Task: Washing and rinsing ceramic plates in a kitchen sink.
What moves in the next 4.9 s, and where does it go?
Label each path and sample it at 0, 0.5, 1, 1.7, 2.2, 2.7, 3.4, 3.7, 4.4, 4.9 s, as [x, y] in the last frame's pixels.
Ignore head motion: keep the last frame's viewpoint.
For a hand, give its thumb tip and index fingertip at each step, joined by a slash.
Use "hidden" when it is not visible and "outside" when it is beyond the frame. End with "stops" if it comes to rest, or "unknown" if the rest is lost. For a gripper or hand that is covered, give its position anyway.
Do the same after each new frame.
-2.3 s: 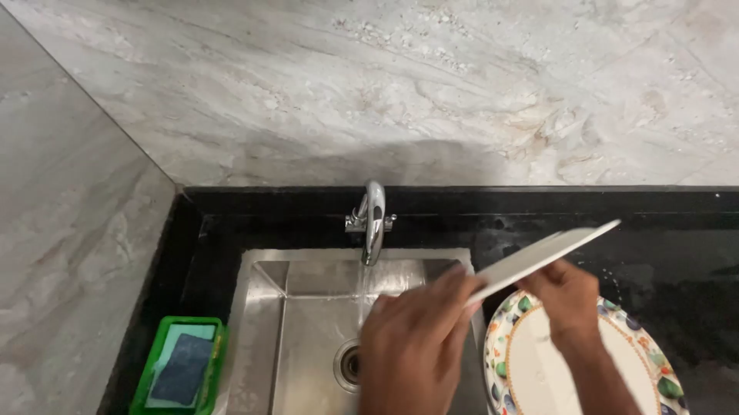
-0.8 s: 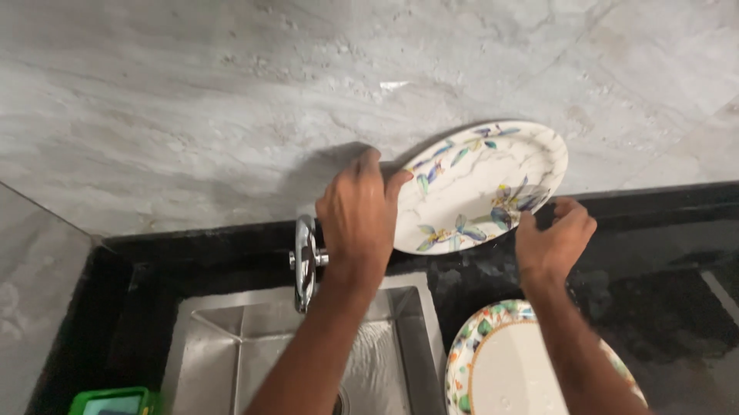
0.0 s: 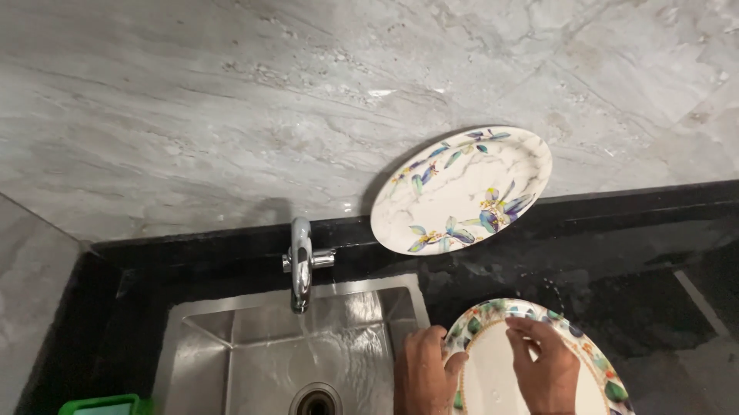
white plate with colourful patterned rim: [531, 378] [535, 387] [526, 387] [402, 367] [330, 382] [287, 386] [270, 370] [290, 361] [352, 377] [319, 382]
left hand: [463, 361]/[442, 338] [451, 358]/[445, 336] [442, 350]/[439, 344] [309, 341]/[307, 333] [218, 382]/[220, 372] [171, 397]/[167, 385] [140, 413]/[147, 393] [166, 396]/[166, 382] [230, 383]/[262, 373] [190, 407]/[202, 390]
right hand: [511, 330]/[513, 321] [488, 351]/[489, 342] [486, 361]/[489, 348] [420, 354]/[416, 346] [281, 302]/[268, 315] [255, 307]/[269, 329] [327, 307]/[331, 300] [350, 323]/[344, 329] [403, 331]/[409, 327] [388, 347]/[387, 347]

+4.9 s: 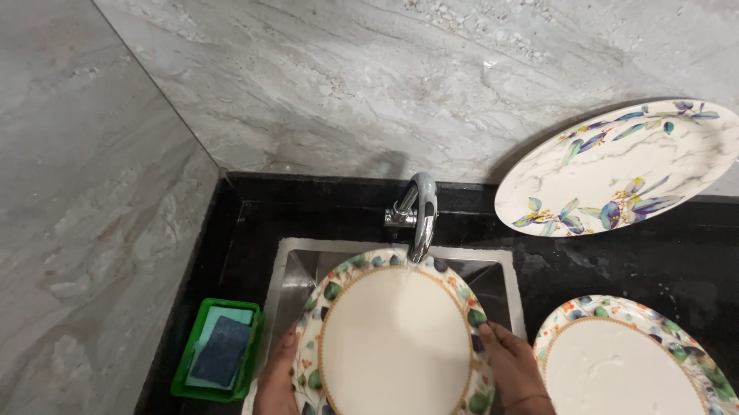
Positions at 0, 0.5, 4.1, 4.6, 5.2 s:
white plate with colourful patterned rim: [396, 346] [402, 329] [340, 338] [337, 344] [385, 338]
right hand: [483, 329]/[479, 328] [492, 304]/[481, 303] [401, 273]/[401, 295] [391, 263]/[389, 256] [460, 284]/[453, 289]

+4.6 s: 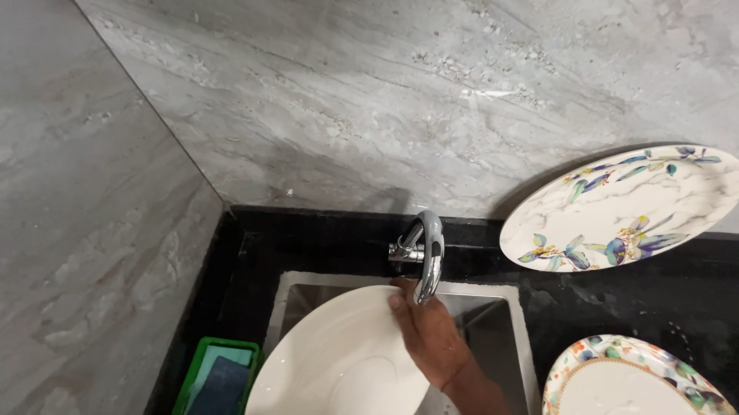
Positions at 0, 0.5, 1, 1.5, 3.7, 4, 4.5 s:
white plate with colourful patterned rim: [344, 375] [390, 370] [421, 369] [426, 366] [399, 376] [391, 377] [411, 366]
right hand: [398, 295]/[395, 288] [465, 316]/[458, 321] [504, 355]/[497, 362] [495, 367]/[495, 341] [370, 364]/[401, 318] [380, 407]/[384, 389] [365, 367]/[390, 319]

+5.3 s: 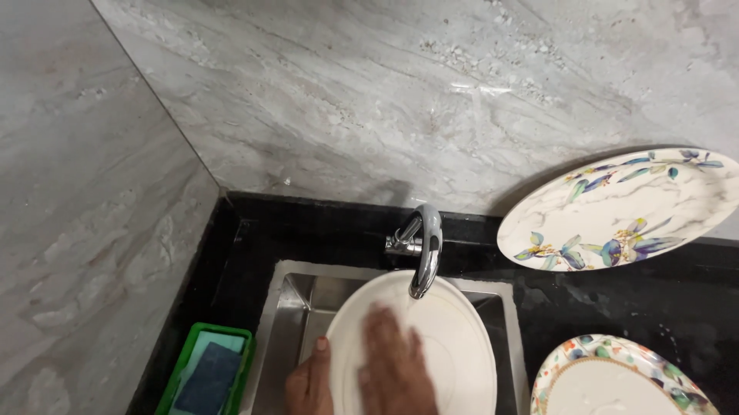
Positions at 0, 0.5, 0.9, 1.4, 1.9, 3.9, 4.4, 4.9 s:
white plate with colourful patterned rim: [411, 362] [414, 371] [406, 382] [405, 377] [416, 366] [382, 387] [434, 378] [415, 358]
left hand: [318, 341]/[344, 339] [326, 347]/[352, 347] [316, 346]/[337, 350] [338, 345]/[356, 351] [409, 333]/[409, 363] unknown
right hand: [361, 362]/[371, 312] [353, 345]/[368, 298] [423, 304]/[434, 277] [348, 380]/[368, 338] [435, 414]/[441, 395] [463, 354]/[457, 337] [511, 352]/[511, 331] [500, 375]/[497, 361]

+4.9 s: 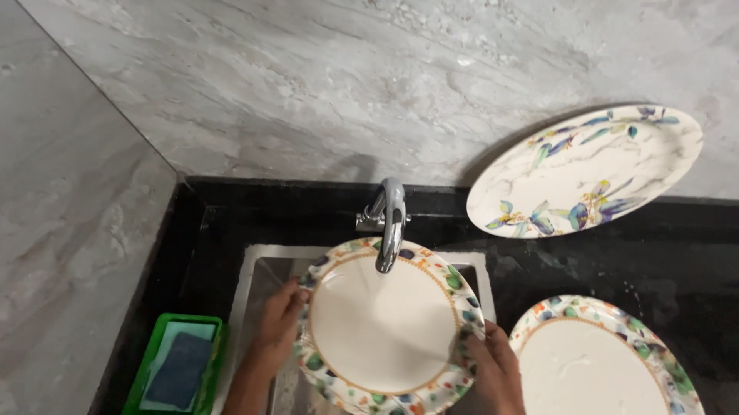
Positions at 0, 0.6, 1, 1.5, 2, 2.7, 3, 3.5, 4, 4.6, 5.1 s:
white plate with colourful patterned rim: [389, 329] [336, 344] [326, 332] [376, 312] [395, 325] [394, 330] [384, 332] [350, 340] [461, 324] [602, 227] [591, 196]
left hand: [303, 296]/[311, 295] [272, 316]/[272, 315] [265, 317]/[266, 309] [415, 285]/[390, 278] [419, 305]/[412, 292] [322, 274]/[323, 269] [331, 269]/[329, 259] [306, 322]/[307, 306] [404, 383]/[405, 345] [517, 242]/[534, 219] [534, 178]/[533, 162]
right hand: [472, 338]/[470, 325] [409, 331]/[401, 323] [397, 300]/[399, 287] [423, 334]/[432, 339] [451, 357]/[447, 352] [450, 367]/[453, 353] [437, 311]/[458, 285] [406, 296]/[411, 278] [526, 283]/[514, 269] [686, 231]/[693, 216] [690, 195]/[713, 191]

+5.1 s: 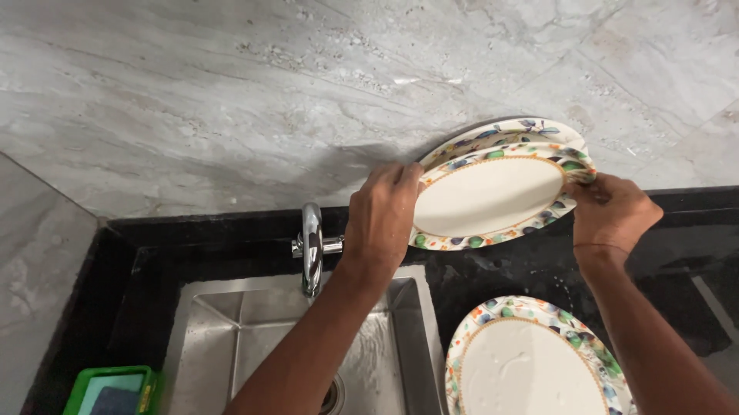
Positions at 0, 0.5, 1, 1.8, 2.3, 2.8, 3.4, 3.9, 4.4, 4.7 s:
white plate with colourful patterned rim: [536, 373] [536, 373] [536, 373] [546, 384] [534, 391] [484, 369] [377, 379] [315, 394] [255, 385] [247, 375]
left hand: [419, 187]/[416, 173] [415, 178]/[427, 148] [467, 226]/[480, 190] [469, 356]/[455, 332] [477, 351]/[465, 349] [419, 334]/[410, 324] [281, 366]/[272, 359] [219, 398]/[221, 402] outside/[154, 413] outside
right hand: [572, 187]/[588, 182] [588, 183]/[599, 176] [537, 248]/[548, 242] [544, 363]/[549, 350] [629, 408]/[651, 397] [582, 378]/[592, 372] [467, 365]/[477, 357] [403, 362]/[410, 352] [347, 338]/[350, 329] [335, 313]/[338, 305]

